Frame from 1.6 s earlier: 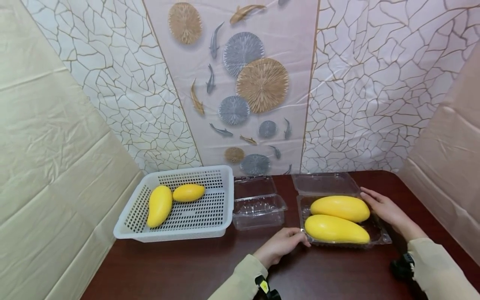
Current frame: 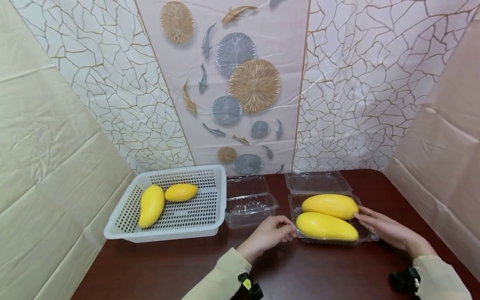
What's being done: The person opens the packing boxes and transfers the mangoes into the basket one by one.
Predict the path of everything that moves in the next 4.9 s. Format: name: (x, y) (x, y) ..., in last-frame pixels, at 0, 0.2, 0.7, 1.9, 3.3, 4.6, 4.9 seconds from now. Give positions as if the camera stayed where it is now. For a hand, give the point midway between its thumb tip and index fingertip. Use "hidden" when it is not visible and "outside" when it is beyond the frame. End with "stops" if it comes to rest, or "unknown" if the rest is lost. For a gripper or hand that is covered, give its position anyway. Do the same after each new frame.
long yellow mango: (326, 227) (326, 227) (329, 228) (341, 227) (325, 209) (220, 166) (205, 170)
left hand: (300, 228) (305, 221) (320, 221) (336, 225) (317, 206) (221, 167) (207, 171)

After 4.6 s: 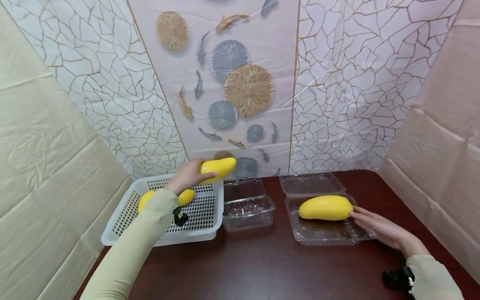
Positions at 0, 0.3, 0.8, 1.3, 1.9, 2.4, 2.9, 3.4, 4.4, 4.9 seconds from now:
long yellow mango: (217, 169) (202, 174) (198, 189) (200, 196) (207, 200) stops
left hand: (218, 170) (204, 175) (203, 186) (205, 196) (213, 201) (213, 202) (216, 202) (215, 199) (228, 168) (260, 163)

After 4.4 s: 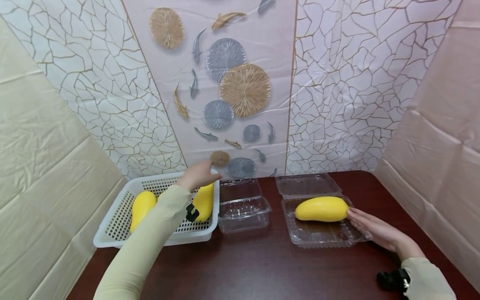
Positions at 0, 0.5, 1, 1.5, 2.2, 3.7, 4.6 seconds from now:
plump yellow mango: (322, 208) (322, 208) (322, 208) (322, 208) (323, 208) (309, 194) (222, 172)
left hand: (224, 168) (257, 164) (280, 172) (301, 189) (315, 205) (307, 194) (222, 173)

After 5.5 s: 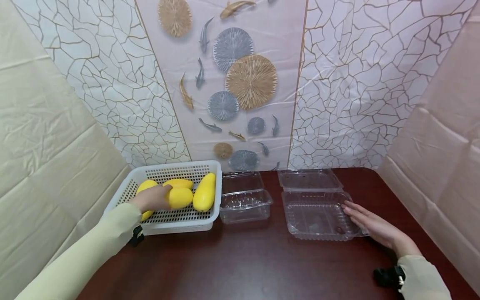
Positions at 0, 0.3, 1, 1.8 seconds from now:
plump yellow mango: (176, 197) (177, 202) (175, 206) (176, 210)
left hand: (178, 198) (179, 203) (174, 207) (181, 205)

